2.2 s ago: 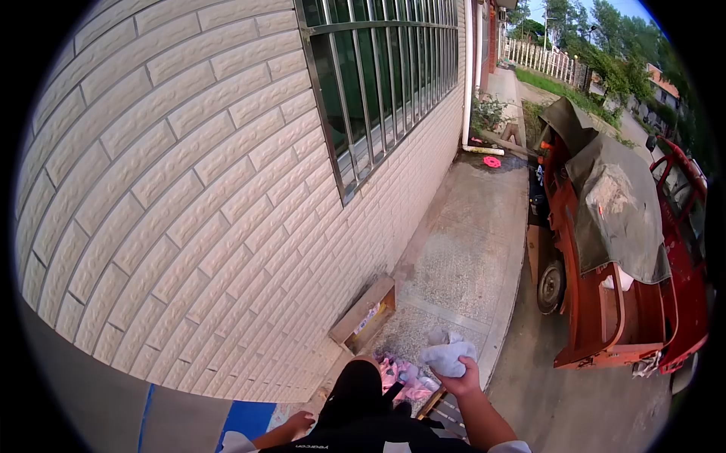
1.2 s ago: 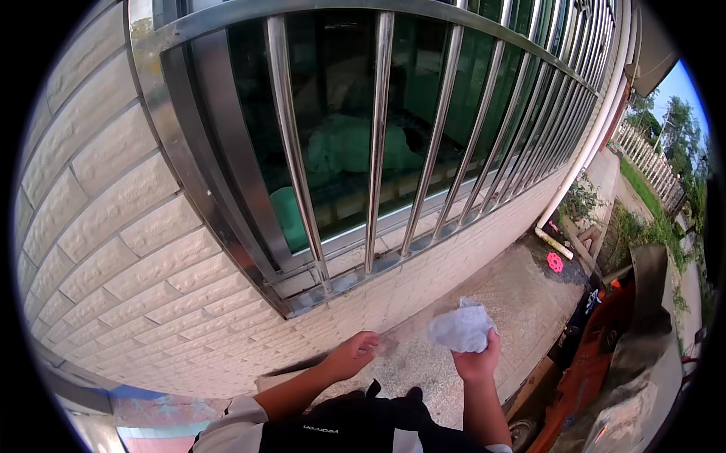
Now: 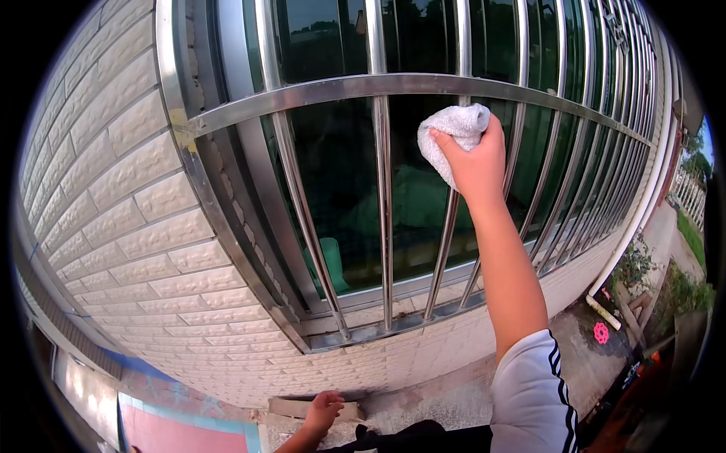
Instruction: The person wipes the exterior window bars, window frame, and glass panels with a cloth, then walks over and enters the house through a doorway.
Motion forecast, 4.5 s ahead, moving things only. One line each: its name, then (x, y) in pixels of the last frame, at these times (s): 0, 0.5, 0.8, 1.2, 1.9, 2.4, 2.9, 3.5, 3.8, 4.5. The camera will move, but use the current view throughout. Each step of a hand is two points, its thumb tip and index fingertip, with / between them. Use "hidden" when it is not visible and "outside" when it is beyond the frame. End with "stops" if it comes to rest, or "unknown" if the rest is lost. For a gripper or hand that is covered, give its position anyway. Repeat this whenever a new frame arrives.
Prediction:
white cloth: (450, 136) (450, 165) (437, 258) (434, 303) (371, 151) (383, 297) (372, 289) (299, 201) (300, 202) (158, 139)
left hand: (341, 404)/(338, 395) (395, 399)/(390, 390) (390, 398)/(384, 390) (377, 401)/(373, 392) (356, 405)/(355, 397) (350, 417)/(347, 410) (347, 415)/(346, 408) (344, 409)/(341, 403) (337, 399)/(336, 389) (249, 280)/(214, 246)
right hand: (437, 132)/(472, 111) (461, 153)/(442, 140) (434, 267)/(431, 246) (424, 304)/(435, 289) (362, 129)/(371, 120) (376, 297)/(380, 283) (364, 288)/(370, 270) (295, 174)/(281, 174) (291, 194)/(307, 169) (162, 133)/(141, 104)

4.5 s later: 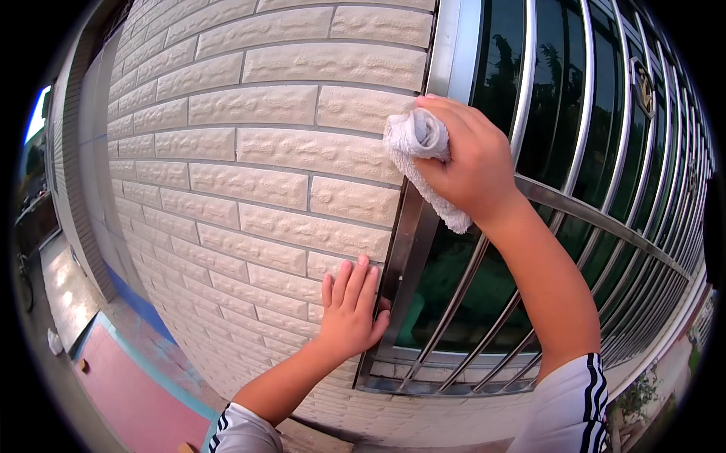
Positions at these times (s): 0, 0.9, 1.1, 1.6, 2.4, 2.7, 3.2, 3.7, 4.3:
white cloth: (420, 153) (456, 136) (482, 133) (535, 146) (557, 162) (603, 119) (462, 146) (577, 267) (595, 162)
left hand: (381, 311)/(372, 269) (355, 314)/(354, 286) (346, 314)/(346, 286) (347, 315)/(345, 286) (347, 325)/(344, 294) (352, 329)/(341, 295) (356, 332)/(343, 296) (351, 341)/(338, 302) (476, 285)/(470, 268)
right hand: (418, 148)/(426, 108) (478, 149)/(482, 142) (494, 152)/(496, 143) (531, 135)/(549, 140) (544, 170)/(545, 160) (599, 96)/(595, 96) (461, 163)/(456, 143) (577, 256)/(576, 238) (587, 163)/(587, 146)

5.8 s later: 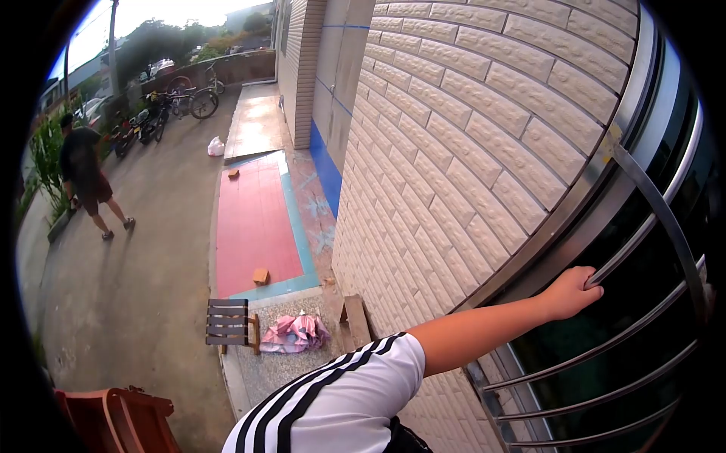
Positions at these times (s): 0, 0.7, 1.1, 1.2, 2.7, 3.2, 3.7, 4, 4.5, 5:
white cloth: hidden hidden (652, 358) (654, 348) (679, 291) (631, 231) (515, 367) (479, 384) outside outside
left hand: (599, 290)/(587, 290) (597, 292)/(586, 294) (597, 293)/(586, 294) (597, 293)/(586, 294) (591, 295)/(585, 293) (506, 351)/(527, 333) (394, 360)/(399, 365) (434, 361)/(443, 370) (437, 442)/outside outside

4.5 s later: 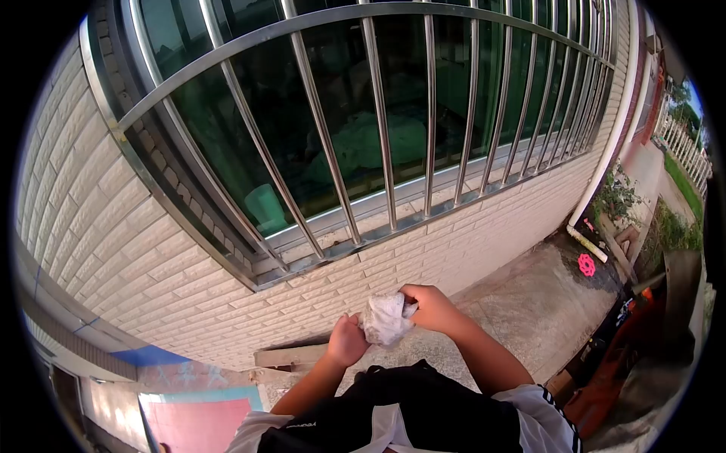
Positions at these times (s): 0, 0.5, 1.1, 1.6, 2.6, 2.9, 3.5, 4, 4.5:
white cloth: (386, 318) (428, 340) (402, 386) (379, 383) (474, 332) (436, 288) (506, 83) (430, 17) (426, 3)
left hand: (346, 311)/(375, 310) (412, 346)/(406, 332) (395, 398)/(394, 383) (373, 375)/(380, 374) (489, 341)/(488, 313) (452, 305)/(444, 281) (393, 105)/(370, 80) (390, 103)/(377, 87) (390, 103)/(379, 87)
right hand: (400, 313)/(401, 300) (450, 335)/(451, 331) (415, 378)/(416, 373) (388, 381)/(391, 378) (464, 310)/(442, 313) (434, 283)/(420, 274) (537, 76)/(515, 54) (402, 1)/(421, 2) (413, 9)/outside

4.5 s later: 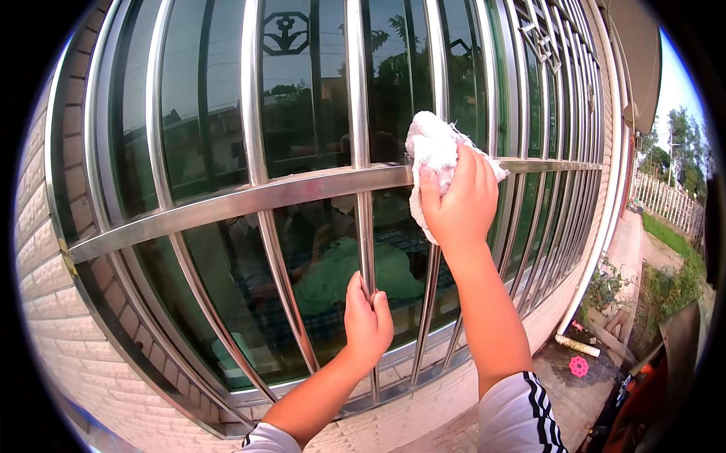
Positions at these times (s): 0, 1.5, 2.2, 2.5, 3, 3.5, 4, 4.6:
white cloth: (440, 164) (496, 170) (548, 355) (543, 452) outside (537, 448) (533, 220) (480, 234)
small beige piece of debris: (431, 157) (431, 157) (434, 155) (591, 216) hidden hidden hidden hidden
left hand: (380, 295)/(368, 272) (409, 337)/(417, 327) (428, 154)/(416, 151) (585, 211)/(573, 208) (610, 321)/(607, 319) (580, 292)/(584, 275) (369, 276)/(354, 267) (377, 278)/(373, 282)
right hand: (423, 173)/(458, 143) (501, 149)/(514, 140) (558, 344)/(560, 332) (550, 443)/(549, 434) outside (556, 429)/(540, 426) (529, 225)/(545, 204) (474, 215)/(485, 204)

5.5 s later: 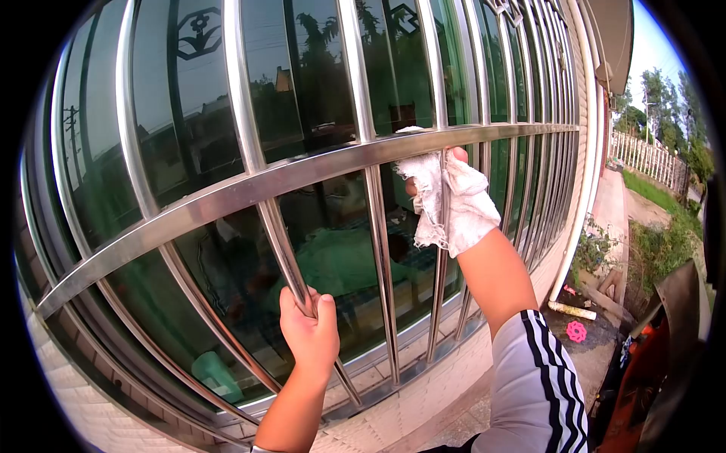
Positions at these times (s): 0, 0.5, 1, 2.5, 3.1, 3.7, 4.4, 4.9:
white cloth: (451, 202) (437, 218) (465, 113) (518, 116) (541, 119) (549, 123) (548, 129) (559, 130)
left hand: (322, 294)/(315, 294) (329, 294)/(314, 296) (322, 295)/(312, 300) (478, 257)/(470, 209) (454, 181)/(469, 129) (451, 182)/(468, 128) (497, 170)/(497, 129) (479, 166)/(507, 129)
right hand: (458, 145)/(427, 134) (430, 205)/(454, 192) (465, 86)/(491, 67) (524, 130)/(531, 112) (537, 131)/(544, 118) (546, 133)/(550, 121) (541, 142)/(547, 133) (555, 143)/(559, 137)

